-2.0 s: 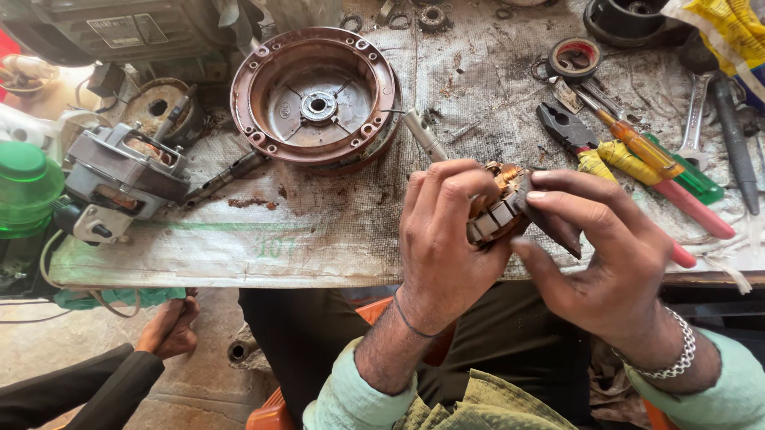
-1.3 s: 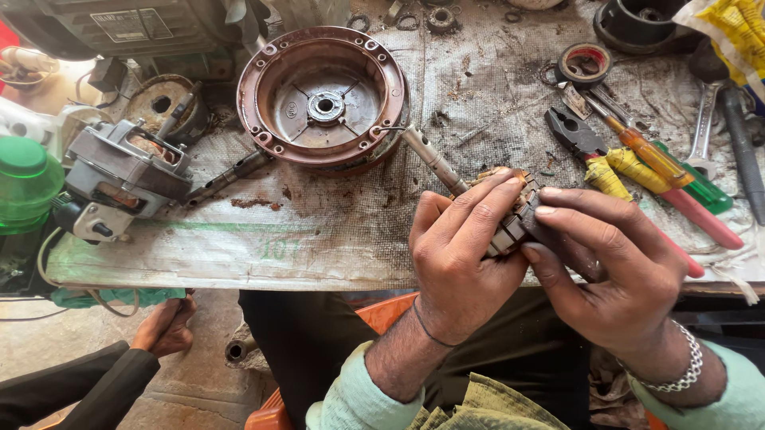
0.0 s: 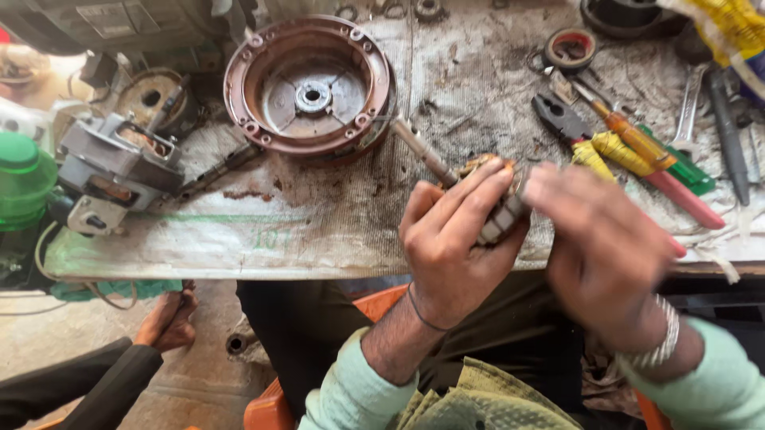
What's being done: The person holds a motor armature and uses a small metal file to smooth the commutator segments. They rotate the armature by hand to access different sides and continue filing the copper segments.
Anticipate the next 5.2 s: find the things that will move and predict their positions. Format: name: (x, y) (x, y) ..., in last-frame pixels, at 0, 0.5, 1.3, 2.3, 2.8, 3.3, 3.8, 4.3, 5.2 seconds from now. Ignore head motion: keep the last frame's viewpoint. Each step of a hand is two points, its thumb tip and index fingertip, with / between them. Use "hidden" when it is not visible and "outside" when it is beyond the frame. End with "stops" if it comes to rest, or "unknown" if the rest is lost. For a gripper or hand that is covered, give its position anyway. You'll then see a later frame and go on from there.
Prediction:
dark folded piece of sandpaper: (530, 191) (505, 225) (515, 210) (544, 192) (534, 187) (536, 189) (528, 196) (536, 182) (515, 193)
left hand: (519, 212)/(506, 167) (503, 214)/(504, 169) (514, 212)/(509, 167) (521, 211)/(506, 177) (520, 211)/(508, 177) (521, 211)/(509, 177) (523, 205)/(511, 161) (519, 205)/(496, 150) (503, 209)/(482, 163)
right hand: (568, 203)/(539, 190) (546, 235)/(512, 212) (559, 215)/(529, 200) (543, 191)/(534, 167) (559, 192)/(534, 178) (558, 188)/(539, 166) (565, 199)/(534, 183) (548, 194)/(540, 168) (546, 206)/(523, 178)

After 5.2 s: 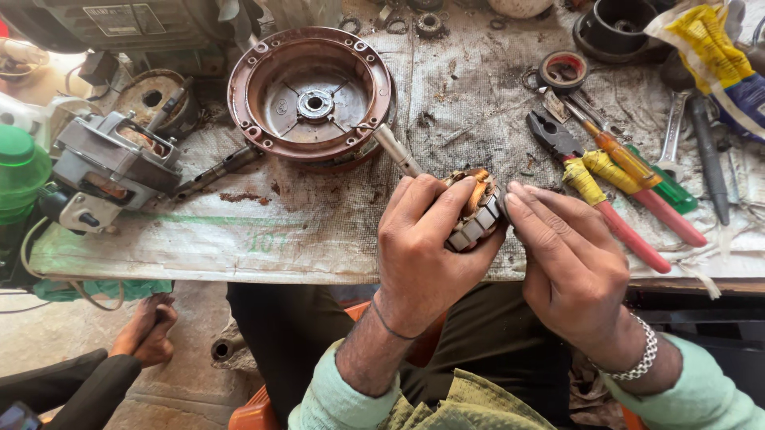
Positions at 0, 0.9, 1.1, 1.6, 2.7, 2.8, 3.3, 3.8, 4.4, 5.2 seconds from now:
dark folded piece of sandpaper: (507, 207) (503, 221) (505, 213) (503, 206) (496, 225) (503, 205) (495, 223) (495, 228) (510, 204) (507, 205)
right hand: (536, 220)/(515, 192) (535, 223)/(513, 211) (548, 223)/(517, 204) (547, 221)/(517, 202) (546, 229)/(506, 217) (555, 224)/(519, 204) (545, 225)/(512, 212) (537, 229)/(505, 212) (545, 215)/(519, 196) (540, 212)/(511, 195)

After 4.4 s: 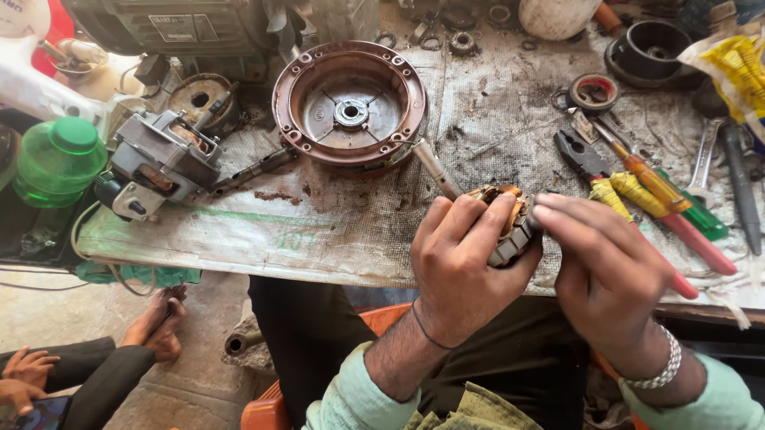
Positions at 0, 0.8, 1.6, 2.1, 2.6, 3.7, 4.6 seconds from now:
dark folded piece of sandpaper: (534, 220) (530, 220) (528, 223) (527, 221) (530, 218) (512, 242) (514, 244)
left hand: (529, 238)/(513, 193) (523, 237)/(505, 189) (520, 237)/(505, 189) (519, 239)/(503, 191) (524, 237)/(505, 190) (514, 235)/(509, 187) (513, 236)/(501, 189)
right hand: (569, 233)/(544, 212) (563, 230)/(536, 211) (568, 238)/(540, 222) (564, 235)/(535, 215) (561, 230)/(538, 210) (555, 250)/(525, 233) (558, 255)/(527, 232)

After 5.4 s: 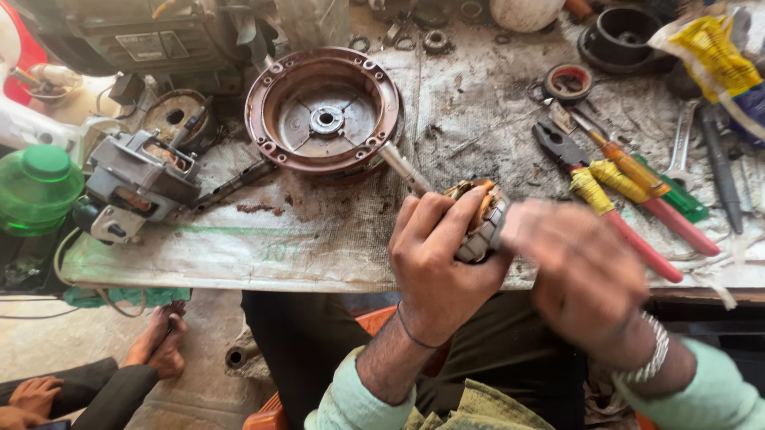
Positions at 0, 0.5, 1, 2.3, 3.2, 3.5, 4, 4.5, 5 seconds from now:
dark folded piece of sandpaper: (501, 232) (499, 233) (504, 226) (508, 218) (503, 236) (500, 235) (500, 237) (511, 217) (523, 204)
left hand: (497, 235)/(482, 185) (503, 235)/(488, 185) (508, 234)/(490, 188) (508, 233)/(493, 186) (510, 233)/(493, 188) (505, 230)/(490, 185) (507, 232)/(496, 187) (511, 238)/(493, 191) (513, 229)/(495, 190)
right hand: (550, 236)/(513, 223) (551, 240)/(515, 227) (553, 235)/(519, 218) (549, 231)/(521, 214) (543, 232)/(512, 216) (550, 239)/(517, 229) (544, 236)/(511, 228) (558, 233)/(522, 215) (543, 210)/(519, 189)

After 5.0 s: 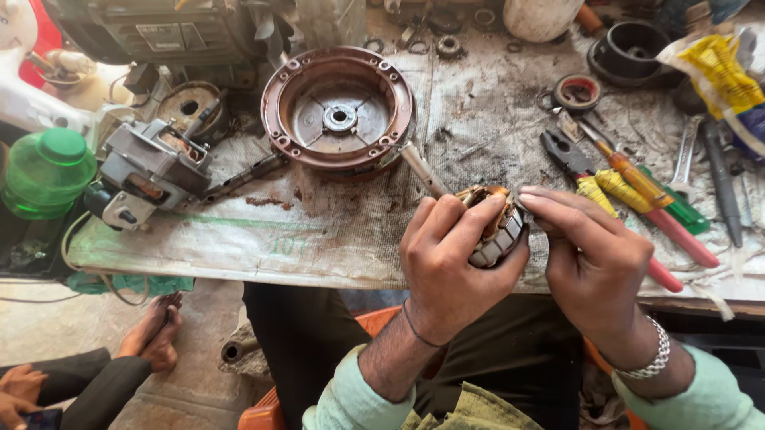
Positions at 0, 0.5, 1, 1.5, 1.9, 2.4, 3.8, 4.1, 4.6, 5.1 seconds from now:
dark folded piece of sandpaper: (528, 210) (524, 205) (518, 208) (515, 211) (522, 206) (524, 207) (515, 219) (509, 232) (502, 243) (515, 212)
left hand: (517, 234)/(502, 195) (516, 236)/(500, 196) (511, 236)/(495, 199) (512, 235)/(496, 195) (515, 232)/(498, 190) (504, 235)/(489, 184) (506, 234)/(491, 183) (496, 239)/(490, 184) (493, 236)/(491, 180) (519, 226)/(491, 150)
right hand: (547, 217)/(525, 195) (546, 216)/(522, 194) (546, 215)/(524, 199) (548, 217)/(527, 202) (535, 211)/(528, 187) (539, 217)/(532, 197) (540, 226)/(518, 208) (558, 246)/(523, 224) (548, 255)/(516, 238) (543, 220)/(524, 207)

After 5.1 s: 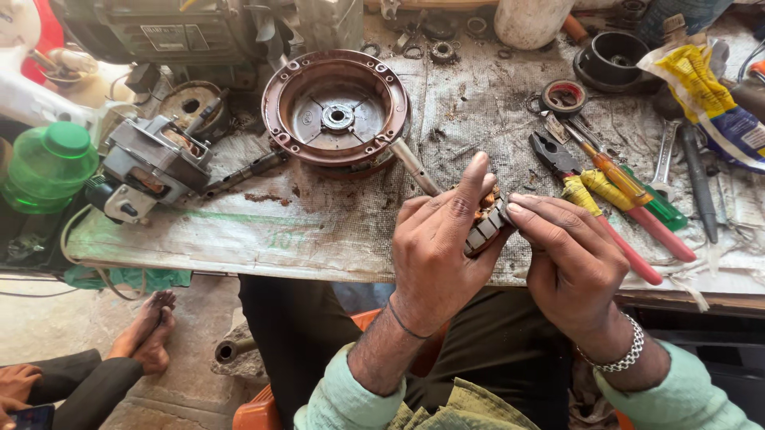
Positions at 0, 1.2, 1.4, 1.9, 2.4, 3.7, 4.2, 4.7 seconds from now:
dark folded piece of sandpaper: (507, 213) (505, 220) (503, 219) (487, 245) (492, 245) (506, 215) (506, 213) (508, 207)
left hand: (510, 226)/(483, 151) (505, 234)/(485, 162) (504, 232)/(484, 160) (493, 230)/(481, 160) (491, 240)/(494, 182) (503, 236)/(494, 187) stops
right hand: (533, 220)/(515, 207) (539, 231)/(511, 210) (539, 230)/(509, 208) (528, 254)/(497, 236) (540, 255)/(507, 230) (541, 243)/(511, 221) (540, 228)/(514, 206) (543, 225)/(517, 202)

